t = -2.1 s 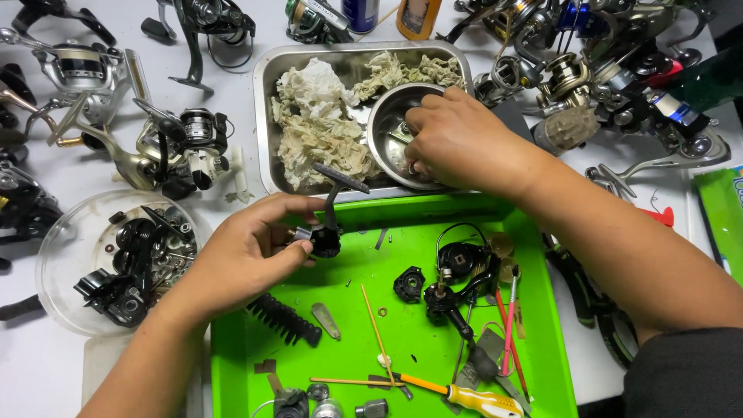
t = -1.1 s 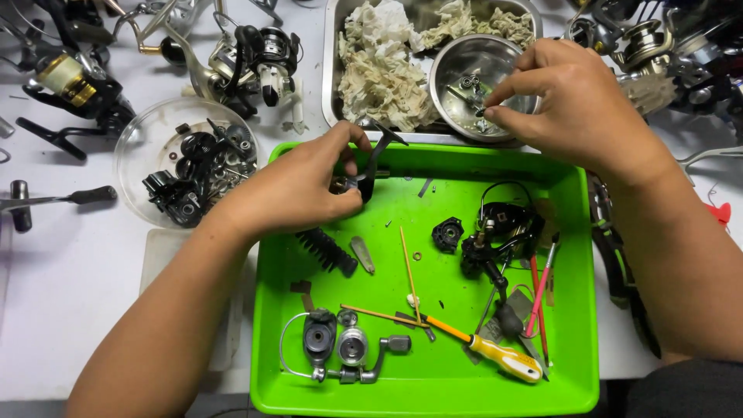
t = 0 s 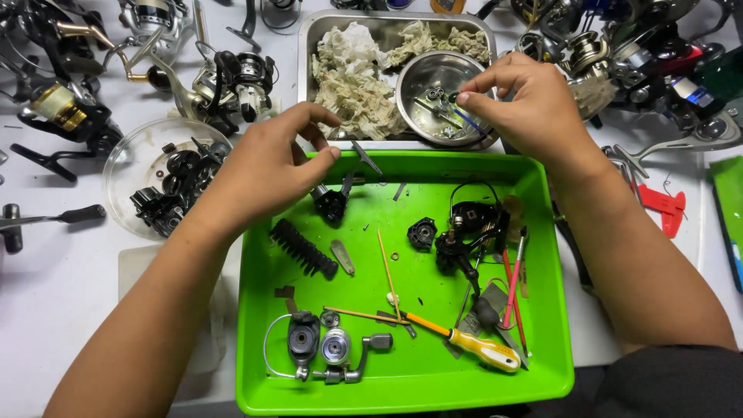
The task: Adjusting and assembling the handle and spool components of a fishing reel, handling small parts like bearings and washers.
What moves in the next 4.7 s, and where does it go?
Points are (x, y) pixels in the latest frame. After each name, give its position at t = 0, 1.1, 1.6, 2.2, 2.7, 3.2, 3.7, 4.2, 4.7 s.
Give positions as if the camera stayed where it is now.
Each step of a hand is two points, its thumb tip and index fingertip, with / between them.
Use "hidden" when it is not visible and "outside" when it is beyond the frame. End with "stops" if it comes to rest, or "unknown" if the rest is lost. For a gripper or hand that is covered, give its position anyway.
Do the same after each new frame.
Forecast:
small metal ball bearing: (455, 98) (404, 43) (396, 50) (368, 75) hidden hidden hidden hidden hidden
crumpled stained tissue: hidden hidden (383, 99) (361, 88) (365, 89) (366, 100) (373, 101) (364, 104) (362, 111)
left hand: (336, 153)/(338, 129) (343, 91)/(349, 90) (373, 99)/(364, 98) (357, 75)/(366, 60) (355, 77)/(359, 62) (355, 85)/(360, 70) (358, 80)/(362, 66) (360, 81)/(362, 64) (360, 83)/(363, 77)
right hand: (458, 98)/(459, 90) (411, 41)/(414, 46) (402, 49)/(403, 55) (375, 80)/(373, 74) (377, 75)/(374, 61) (374, 80)/(370, 73) (376, 81)/(365, 76) (374, 84)/(367, 77) (370, 91)/(366, 79)

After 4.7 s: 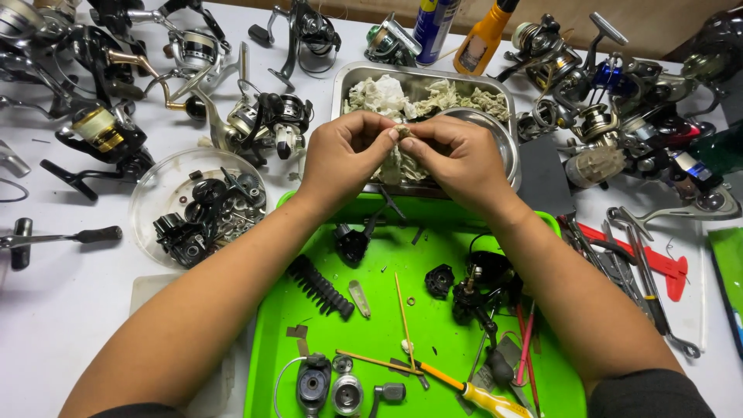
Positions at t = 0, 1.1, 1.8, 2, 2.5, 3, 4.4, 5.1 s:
crumpled stained tissue: (395, 158) (400, 176) (402, 174) (397, 162) (398, 159) (395, 158) (392, 163) (392, 165)
left hand: (395, 133)/(398, 128) (405, 143)/(406, 127) (410, 148)/(408, 119) (398, 137)/(399, 126) stops
right hand: (405, 141)/(403, 130) (415, 133)/(406, 128) (414, 126)/(406, 134) (411, 125)/(399, 122) (414, 125)/(403, 123) (412, 129)/(413, 116) (413, 126)/(410, 118) (406, 135)/(405, 120)

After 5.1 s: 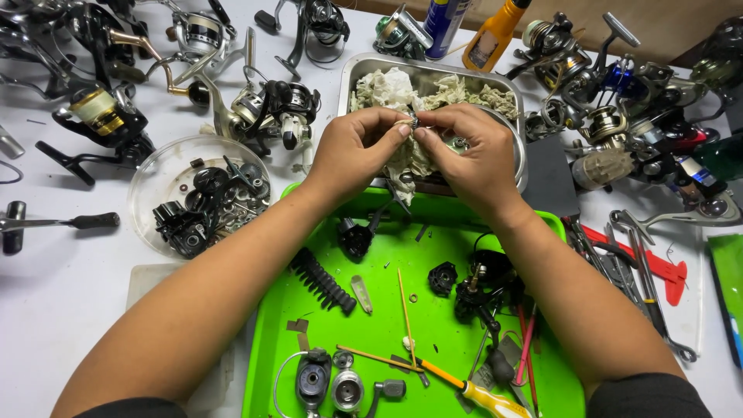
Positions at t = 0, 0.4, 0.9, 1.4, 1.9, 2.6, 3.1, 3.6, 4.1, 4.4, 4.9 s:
small metal ball bearing: (414, 122) (441, 107) (417, 122) (419, 123) (428, 115) (419, 125) stops
right hand: (418, 130)/(418, 115) (441, 114)/(443, 99) (421, 126)/(419, 114) (422, 126)/(423, 111) (427, 120)/(435, 101) (421, 128)/(419, 117) (425, 126)/(428, 115) (422, 129)/(424, 115) (424, 126)/(430, 111) (419, 129)/(422, 115) (424, 132)/(426, 119)

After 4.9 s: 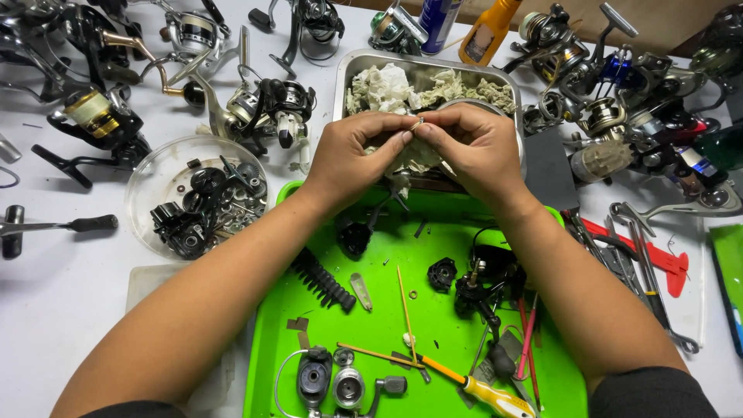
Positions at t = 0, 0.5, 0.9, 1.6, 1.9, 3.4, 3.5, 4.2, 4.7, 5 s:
small metal ball bearing: (419, 120) (426, 117) (417, 120) (412, 123) (411, 125) (417, 122) (410, 123) (412, 128) (415, 140) (406, 130)
left hand: (410, 133)/(418, 119) (392, 119)/(397, 101) (406, 130)/(412, 112) (403, 126)/(410, 107) (401, 126)/(409, 109) (411, 133)/(415, 116) (403, 127)/(408, 112) (406, 130)/(407, 107) (409, 140)/(417, 116) (406, 137)/(414, 112)
right hand: (419, 128)/(421, 114) (430, 120)/(431, 101) (421, 124)/(421, 109) (415, 126)/(412, 118) (414, 129)/(412, 121) (426, 120)/(418, 128) (439, 110)/(423, 117) (418, 129)/(414, 122) (419, 136)/(420, 138) (427, 125)/(418, 125)

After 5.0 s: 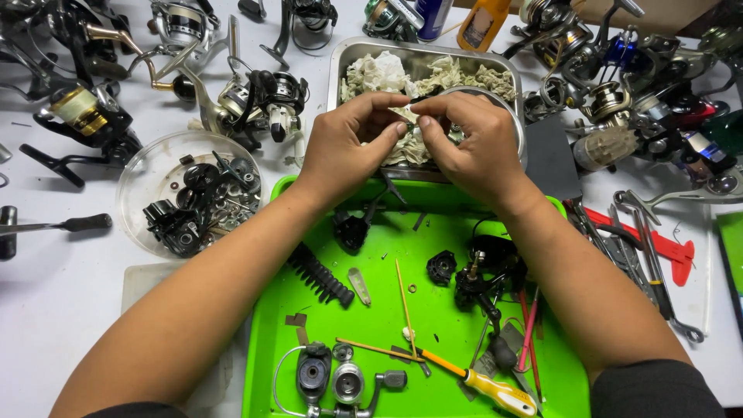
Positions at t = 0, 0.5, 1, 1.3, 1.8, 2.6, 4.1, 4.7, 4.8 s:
small metal ball bearing: (401, 120) (387, 105) (396, 112) (404, 121) (403, 119) (399, 107) (413, 113) (415, 113) (420, 114)
left hand: (401, 127)/(409, 101) (379, 105)/(388, 86) (395, 117)/(399, 98) (400, 120)/(405, 101) (403, 125)/(409, 106) (393, 112)/(400, 97) (385, 111)/(389, 77) (411, 129)/(414, 99) (415, 133)/(420, 103)
right hand: (422, 115)/(413, 114) (427, 117)/(417, 120) (408, 126)/(410, 91) (404, 129)/(409, 119) (411, 118)/(413, 113) (424, 116)/(418, 90) (407, 123)/(420, 112) (419, 119)/(425, 97) (423, 120)/(439, 94)

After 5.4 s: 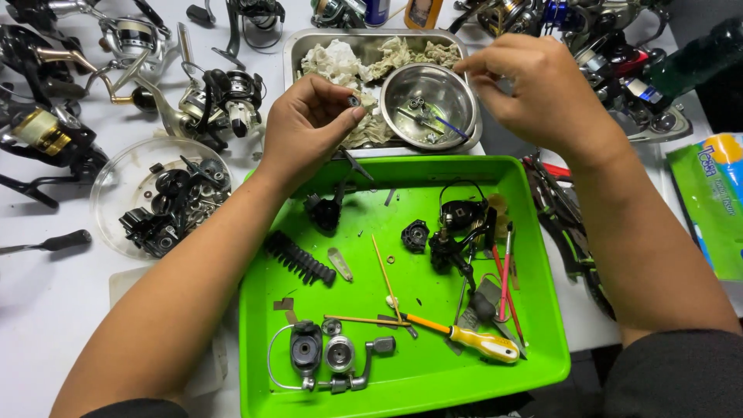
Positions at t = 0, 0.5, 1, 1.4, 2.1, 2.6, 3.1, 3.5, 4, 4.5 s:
thin pink-handled brush: (506, 274) (506, 274) (506, 274) (506, 274) (510, 270) (589, 228) (576, 212) (561, 217) (549, 218) (548, 218)
left hand: (362, 113)/(350, 101) (353, 111)/(355, 98) (347, 103)/(351, 90) (348, 100)/(352, 88) (359, 109)/(355, 89) stops
right hand: (474, 81)/(458, 73) (488, 146)/(458, 129) (527, 157)/(520, 138) (518, 271)/(511, 271) (518, 261)/(512, 266) (564, 222)/(574, 223) (559, 209)/(563, 207) (544, 214)/(548, 214) (534, 216)/(540, 220) (532, 215)/(538, 218)

